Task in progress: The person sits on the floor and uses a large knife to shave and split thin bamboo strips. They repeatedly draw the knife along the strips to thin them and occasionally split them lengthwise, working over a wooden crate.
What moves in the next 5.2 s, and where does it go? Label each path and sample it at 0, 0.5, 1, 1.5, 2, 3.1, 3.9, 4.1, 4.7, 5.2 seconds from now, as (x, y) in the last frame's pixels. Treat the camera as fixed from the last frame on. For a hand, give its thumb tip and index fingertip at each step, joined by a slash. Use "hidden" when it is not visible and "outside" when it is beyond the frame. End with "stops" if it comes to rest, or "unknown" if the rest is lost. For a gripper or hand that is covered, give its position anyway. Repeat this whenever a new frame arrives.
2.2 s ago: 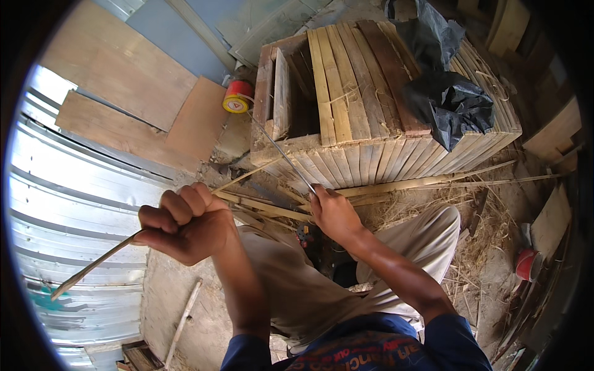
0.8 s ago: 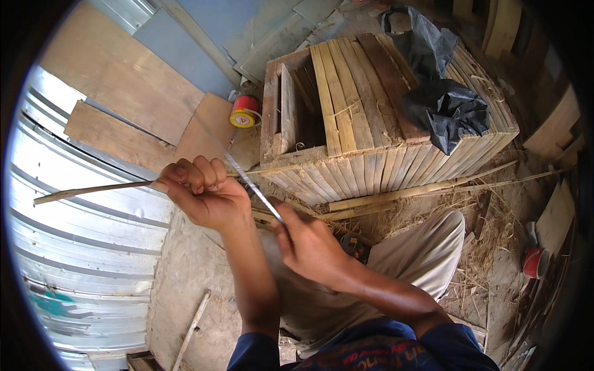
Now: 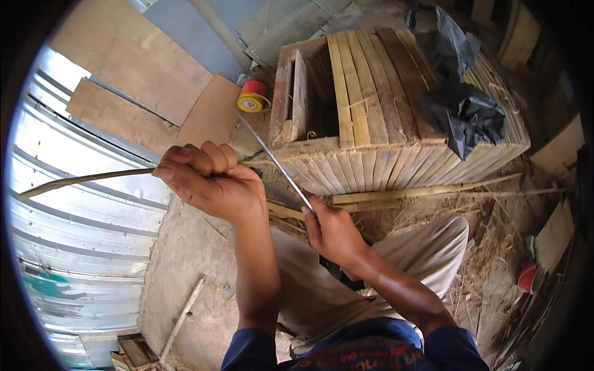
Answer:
thin bamboo strip: (186, 169) (189, 172) (195, 166) (188, 165) (190, 159) (196, 150) (254, 127) (261, 128) (326, 86) (372, 132)
large knife with wooden handle: (288, 177) (296, 176) (304, 180) (313, 175) (322, 174) (305, 182) (363, 204) (376, 182) (395, 129) (395, 126)
left hand: (151, 174)/(186, 157) (148, 174)/(181, 160) (147, 175)/(177, 156) (144, 178)/(179, 174) (155, 164)/(175, 142) (165, 145)/(178, 126) (262, 126)/(269, 119) (269, 130)/(278, 124) (335, 153)/(333, 150) (354, 182)/(346, 172)
right hand: (309, 207)/(309, 195) (317, 206)/(319, 197) (323, 206)/(324, 203) (319, 205)/(323, 201) (334, 207)/(338, 205) (328, 214)/(328, 205) (356, 222)/(352, 218) (362, 206)/(360, 199) (374, 154)/(373, 142) (371, 142)/(373, 129)

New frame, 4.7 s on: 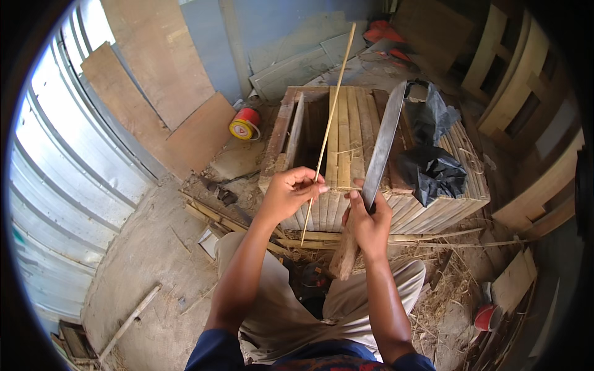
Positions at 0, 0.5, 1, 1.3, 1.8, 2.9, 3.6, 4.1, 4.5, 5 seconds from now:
thin bamboo strip: (328, 132) (356, 175) (362, 173) (315, 168) (176, 153) (208, 117) (194, 150) (199, 162) (206, 171) (203, 170)
large knife with wooden handle: (374, 176) (375, 173) (399, 178) (369, 173) (309, 259) (270, 179) (223, 177) (226, 172) (224, 176) (270, 197)
left hand: (323, 188)/(321, 185) (334, 213)/(328, 205) (305, 201)/(327, 184) (178, 195)/(236, 195) (78, 149)/(143, 152) (91, 76)/(148, 99) (120, 132)/(167, 148) (120, 149)/(171, 166) (115, 162)/(165, 179) (112, 160)/(159, 172)
right hand: (354, 193)/(354, 184) (355, 183)/(357, 173) (386, 165)/(392, 159) (350, 162)/(349, 160) (324, 271)/(316, 273) (282, 222)/(281, 206) (249, 229)/(249, 207) (256, 223)/(257, 202) (260, 218)/(261, 202) (283, 225)/(286, 217)

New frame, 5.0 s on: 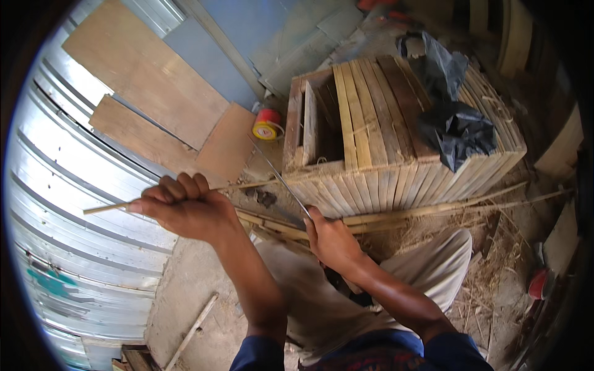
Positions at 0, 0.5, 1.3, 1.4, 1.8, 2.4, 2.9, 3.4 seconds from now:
thin bamboo strip: (204, 191) (200, 196) (204, 203) (226, 192) (199, 165) (212, 145) (212, 170) (255, 165)
large knife with wooden handle: (292, 195) (230, 200) (246, 210) (258, 198) (262, 193) (261, 160) (249, 172) (300, 184)
left hand: (124, 206)/(167, 203) (126, 217)/(164, 203) (139, 211)/(177, 204) (161, 199)/(200, 194) (128, 165)/(176, 172) (135, 143)/(191, 149) (128, 175)/(185, 169) (199, 161)/(234, 169)
right hand: (311, 219)/(313, 210) (278, 236)/(275, 218) (282, 247)/(279, 227) (292, 241)/(290, 225) (297, 238)/(295, 218) (295, 209)/(297, 197) (292, 216)/(291, 197) (312, 204)/(317, 202)

